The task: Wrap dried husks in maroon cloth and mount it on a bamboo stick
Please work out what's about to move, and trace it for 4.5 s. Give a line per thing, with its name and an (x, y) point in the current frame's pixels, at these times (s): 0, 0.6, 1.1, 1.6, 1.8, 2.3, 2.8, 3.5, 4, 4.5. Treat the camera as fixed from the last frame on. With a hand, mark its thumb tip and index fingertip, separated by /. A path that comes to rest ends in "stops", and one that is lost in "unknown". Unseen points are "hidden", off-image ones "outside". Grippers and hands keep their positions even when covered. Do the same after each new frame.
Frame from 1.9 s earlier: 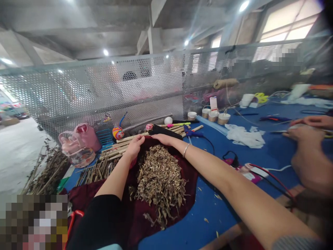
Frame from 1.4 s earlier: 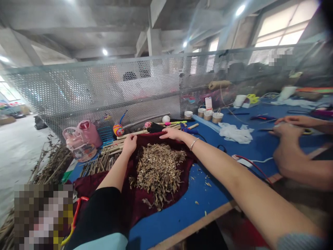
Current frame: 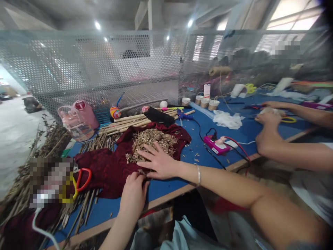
maroon wrapping cloth: (152, 154) (148, 158) (150, 158) (147, 159) (148, 163) (146, 160) (152, 160) (154, 157) (152, 152) (152, 152)
pile of dried husks: (153, 144) (147, 150) (149, 152) (147, 150) (145, 154) (143, 155) (149, 157) (151, 155) (150, 164) (154, 160)
left hand: (145, 180)/(147, 180) (132, 185)/(135, 189) (136, 181)/(136, 178) (159, 149)/(152, 139) (130, 148)/(132, 142) (121, 149)/(121, 153) (139, 134)/(138, 137) (144, 152)/(149, 149) (136, 146)/(141, 142) (147, 130)/(146, 120)
right hand: (148, 174)/(141, 161) (164, 151)/(165, 138) (181, 141)/(185, 140) (161, 122)/(161, 126) (146, 134)/(148, 138) (149, 137)/(151, 140) (146, 138)/(150, 140) (145, 124)/(149, 126) (154, 115)/(152, 117) (143, 120)/(143, 122)

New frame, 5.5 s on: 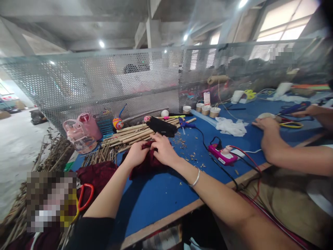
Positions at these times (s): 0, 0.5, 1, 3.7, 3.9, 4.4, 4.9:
maroon wrapping cloth: (149, 161) (148, 160) (145, 161) (152, 158) (153, 159) (144, 164) (138, 161)
pile of dried husks: (147, 158) (142, 151) (140, 163) hidden hidden hidden hidden
left hand: (150, 148)/(155, 147) (121, 174)/(120, 151) unknown
right hand: (156, 152)/(152, 152) (163, 149)/(161, 147) (162, 153)/(158, 150) (151, 155)/(150, 151) (149, 157)/(150, 156) (142, 162)/(140, 167) (144, 161)/(137, 157)

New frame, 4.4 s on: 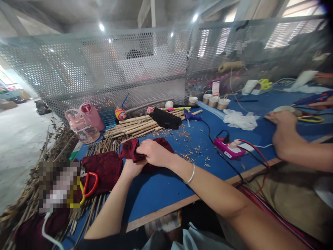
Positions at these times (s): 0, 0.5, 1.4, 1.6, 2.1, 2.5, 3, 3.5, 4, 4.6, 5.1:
maroon wrapping cloth: (147, 156) (141, 152) (147, 152) (148, 154) (145, 154) (143, 156) (144, 154) (143, 156) (149, 152) (149, 152) (146, 154)
black fabric sleeve: (166, 119) (166, 119) (166, 119) (166, 119) (166, 119) (166, 119) (166, 119) (166, 119) (161, 117) (184, 143) (189, 148)
left hand: (148, 156)/(148, 153) (138, 152)/(139, 149) (136, 147)/(137, 148) (136, 146)/(136, 147) (135, 147)/(137, 148) (134, 145)/(136, 147) (134, 145)/(137, 147) (134, 145)/(137, 146) (135, 146)/(136, 147) (134, 146)/(136, 148) (135, 149)/(136, 150)
right hand: (145, 153)/(143, 159) (148, 153)/(141, 149) (157, 152)/(161, 148) (159, 145)/(165, 148) (157, 151)/(151, 152) (144, 150)/(143, 154) (152, 150)/(143, 152) (150, 147)/(144, 146) (167, 119)/(169, 116) (189, 146)/(190, 140) (159, 159)/(160, 151)

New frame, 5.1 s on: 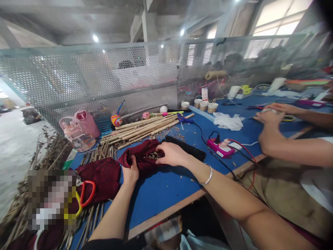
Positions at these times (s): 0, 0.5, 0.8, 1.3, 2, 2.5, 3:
maroon wrapping cloth: (143, 158) (143, 160) (146, 158) (146, 157) (147, 163) (148, 158) (143, 163)
left hand: (132, 154)/(134, 154) (134, 154)/(136, 154) (134, 154)/(135, 154) (136, 153)/(136, 154) (149, 153)/(146, 148) (144, 147)/(145, 147) unknown
right hand: (156, 163)/(157, 154) (162, 159)/(149, 156) (165, 149)/(165, 151) (161, 143)/(157, 142) (134, 150)/(131, 153) (161, 167)/(157, 164) (144, 155)/(143, 156)

